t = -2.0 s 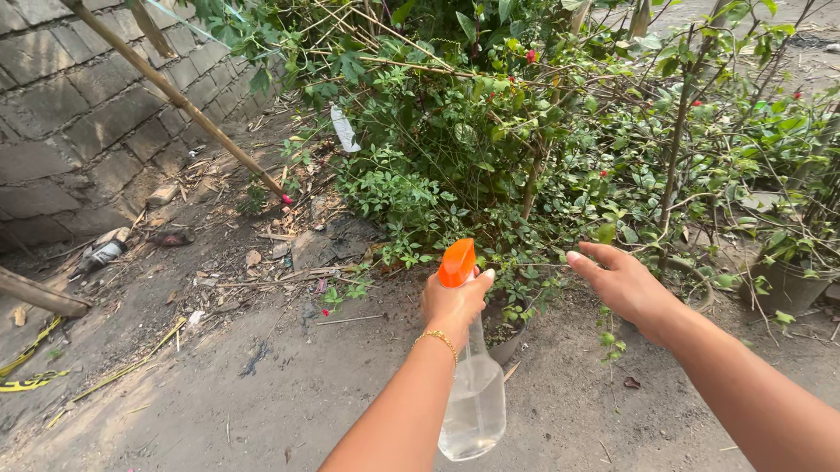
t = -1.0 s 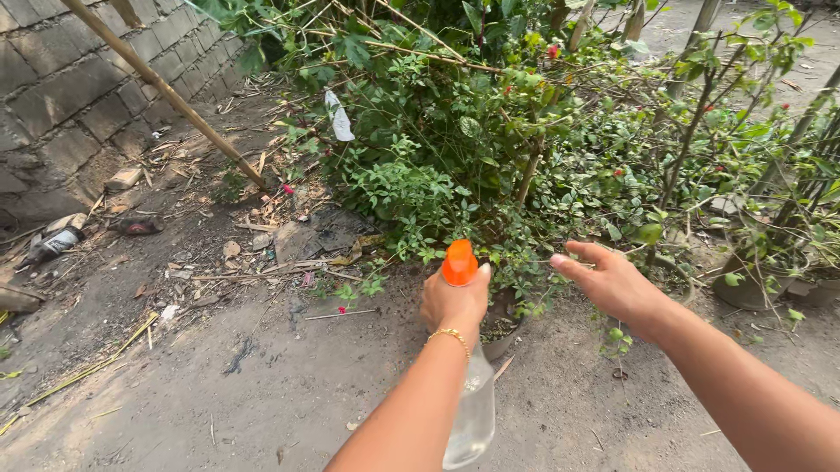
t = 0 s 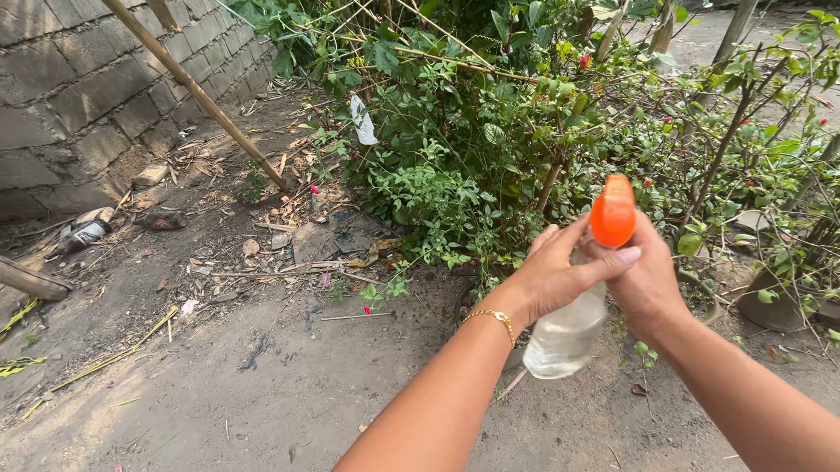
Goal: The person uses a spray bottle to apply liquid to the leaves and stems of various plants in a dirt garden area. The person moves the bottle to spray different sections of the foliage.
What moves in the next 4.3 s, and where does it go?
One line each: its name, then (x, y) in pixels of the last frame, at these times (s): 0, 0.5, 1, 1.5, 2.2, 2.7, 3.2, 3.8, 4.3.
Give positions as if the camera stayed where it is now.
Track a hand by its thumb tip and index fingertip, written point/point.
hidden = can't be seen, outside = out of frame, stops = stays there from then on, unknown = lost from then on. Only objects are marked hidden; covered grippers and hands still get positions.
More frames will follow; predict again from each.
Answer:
clear spray bottle with orange nozzle: (581, 288) (639, 290) (686, 343) (699, 336) (728, 337) (748, 335) (751, 333) (737, 329) (722, 333)
left hand: (631, 263)/(602, 212) (531, 260)/(500, 245) (530, 273)/(496, 255) (547, 277)/(505, 259) (572, 277)/(526, 260) (595, 278)/(547, 260) (599, 286)/(544, 262) (586, 285)/(532, 260) (574, 284)/(521, 260)
right hand: (587, 243)/(592, 218) (618, 226)/(616, 208) (620, 253)/(624, 245) (625, 260)/(630, 258) (651, 268)/(659, 272) (673, 262)/(671, 256) (674, 265)/(667, 254) (665, 262)/(661, 255) (650, 268)/(649, 261)

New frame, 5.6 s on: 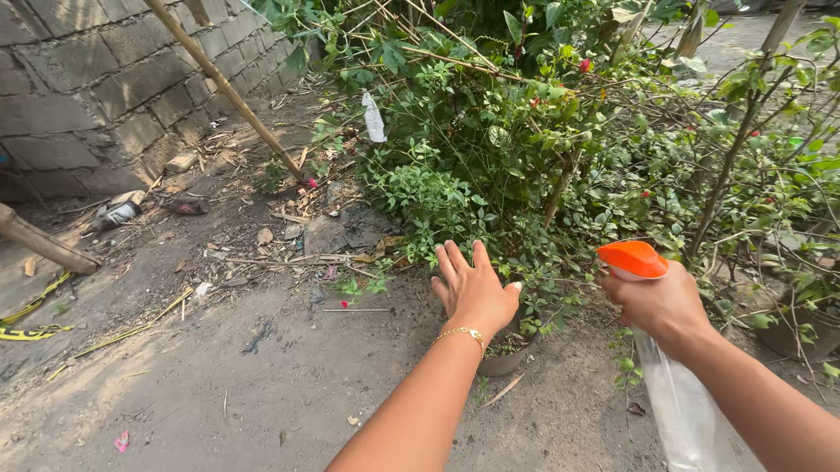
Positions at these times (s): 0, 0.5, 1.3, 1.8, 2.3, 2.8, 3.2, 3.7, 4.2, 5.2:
clear spray bottle with orange nozzle: (667, 367) (643, 376) (622, 388) (616, 376) (652, 367) (651, 365) (609, 353) (575, 327) (565, 292) (586, 270)
left hand: (517, 287)/(472, 242) (502, 294)/(462, 244) (486, 304)/(449, 254) (491, 302)/(453, 253) (522, 293)/(480, 244) (523, 291)/(481, 240) (490, 286)/(450, 236) (461, 284)/(420, 236) (464, 263)/(416, 221) (471, 249)/(420, 208)
right hand: (606, 283)/(613, 282) (583, 286)/(593, 281) (565, 290)/(576, 286) (563, 284)/(568, 281) (606, 271)/(611, 270) (604, 267)/(616, 267) (559, 256)/(570, 260) (524, 242)/(531, 239) (514, 215)/(521, 209) (539, 198)/(543, 192)

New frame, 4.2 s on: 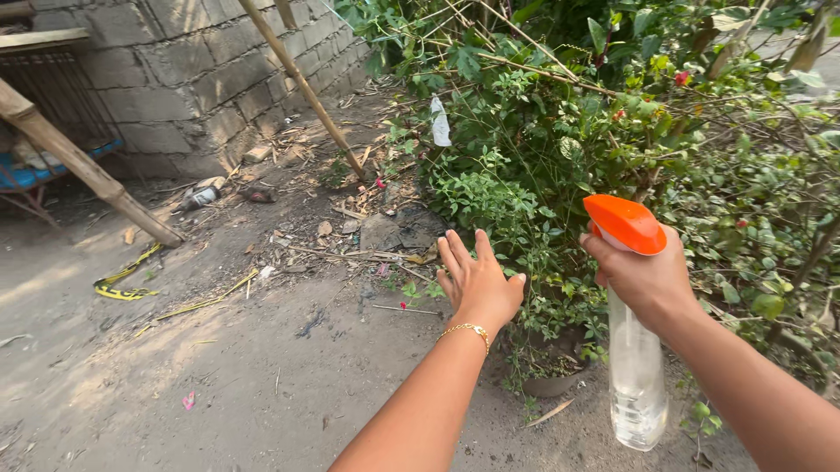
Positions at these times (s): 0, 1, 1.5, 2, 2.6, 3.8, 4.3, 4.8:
clear spray bottle with orange nozzle: (634, 325) (658, 304) (672, 306) (681, 282) (661, 277) (580, 273) (576, 282) (620, 309)
left hand: (521, 280)/(476, 232) (530, 266)/(481, 220) (548, 266)/(501, 221) (565, 245)/(524, 198) (563, 234)/(527, 187) (524, 229)/(499, 181) (516, 229)/(492, 179) (539, 237)/(514, 185)
right hand: (583, 238)/(591, 231) (612, 221)/(616, 214) (629, 223)/(635, 228) (655, 194)/(663, 193) (645, 192)/(654, 192) (571, 191)/(582, 190) (556, 203)/(566, 203) (597, 218)/(609, 222)

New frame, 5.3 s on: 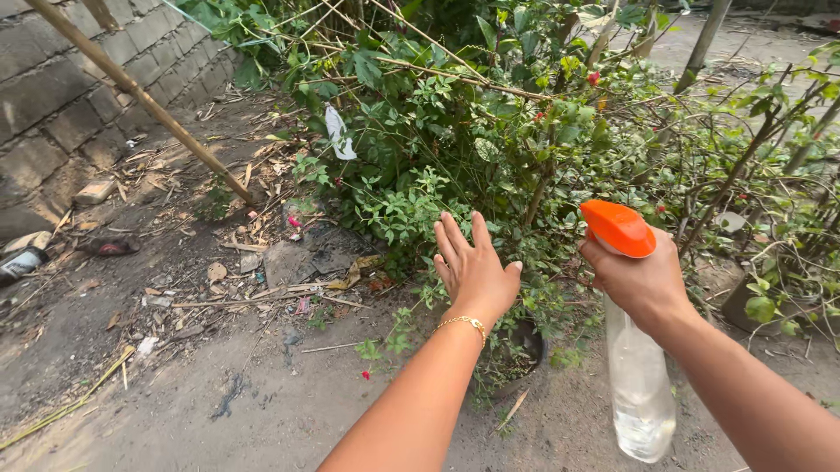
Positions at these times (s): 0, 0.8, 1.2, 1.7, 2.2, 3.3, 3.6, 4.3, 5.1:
clear spray bottle with orange nozzle: (633, 333) (676, 351) (626, 318) (551, 294) (484, 302) (449, 329) (444, 341) (459, 325) (403, 353)
left hand: (516, 268)/(471, 214) (538, 268)/(493, 216) (550, 258)/(504, 203) (568, 290)/(557, 212) (523, 254)/(491, 194) (489, 247)/(478, 246) (488, 261)/(474, 257) (496, 254)/(476, 252) (451, 285)/(434, 274)
right hand: (581, 241)/(586, 236) (614, 256)/(620, 249) (588, 237)/(606, 239) (537, 219)/(553, 211) (485, 248)/(515, 203) (592, 278)/(636, 240) (596, 295)/(633, 253) (601, 312)/(635, 269) (572, 319)/(613, 279)

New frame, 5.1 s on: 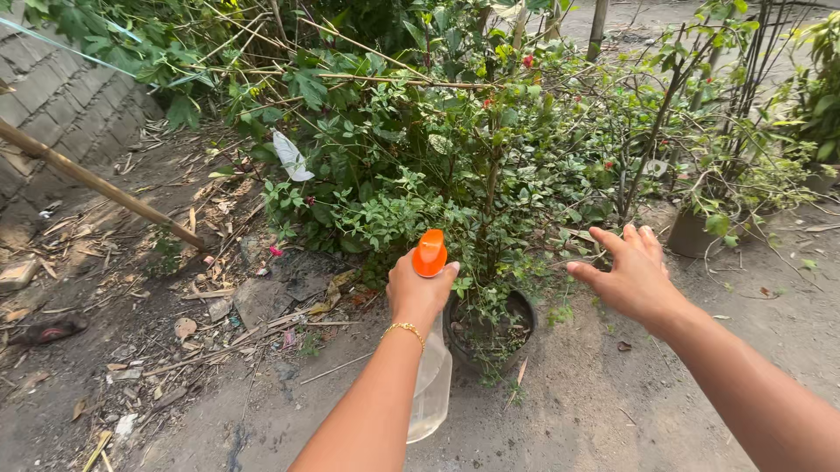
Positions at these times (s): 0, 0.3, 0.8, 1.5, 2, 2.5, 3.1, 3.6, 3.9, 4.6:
clear spray bottle with orange nozzle: (427, 341) (417, 355) (413, 358) (407, 365) (397, 374) (400, 382) (415, 387) (413, 373) (410, 368) (382, 372)
left hand: (457, 266)/(437, 261) (451, 275)/(430, 272) (456, 289)/(434, 280) (454, 308)/(438, 293) (443, 323)/(432, 299) (445, 331)/(431, 305) (459, 337)/(445, 310) (455, 325)/(440, 301) (449, 314)/(430, 293) (426, 316)/(408, 296)
right hand: (569, 270)/(594, 228) (564, 274)/(589, 232) (560, 281)/(586, 243) (544, 289)/(584, 239) (532, 308)/(572, 262) (541, 311)/(583, 264) (562, 311)/(599, 266) (572, 312)/(611, 268) (545, 311)/(585, 260) (510, 318)/(549, 266)

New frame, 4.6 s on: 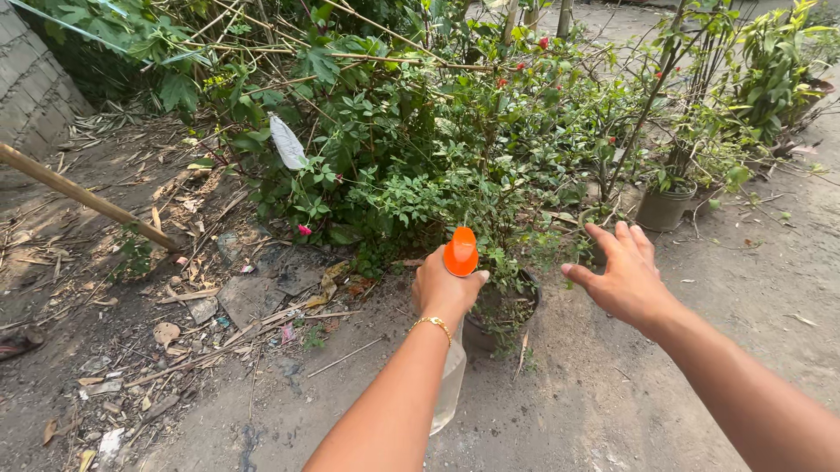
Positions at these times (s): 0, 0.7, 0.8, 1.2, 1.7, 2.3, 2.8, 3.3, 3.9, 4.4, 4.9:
clear spray bottle with orange nozzle: (446, 334) (465, 304) (466, 296) (483, 271) (512, 237) (558, 215) (593, 212) (612, 201) (599, 183) (593, 179) (586, 180)
left hand: (486, 277)/(462, 261) (497, 236)/(471, 228) (495, 231)/(469, 228) (504, 213)/(476, 202) (533, 186)/(505, 163) (582, 160)/(556, 151) (617, 150)/(598, 143) (648, 139)/(618, 139) (641, 128)/(610, 126) (638, 128)/(608, 124) (632, 133)/(604, 125)
right hand: (563, 271)/(590, 223) (574, 262)/(598, 217) (576, 256)/(600, 212) (583, 226)/(604, 170) (601, 202)/(623, 149) (650, 189)/(677, 137) (685, 197)/(714, 146) (715, 197)/(754, 150) (698, 185)/(741, 142) (681, 184)/(726, 142) (673, 185)/(721, 143)

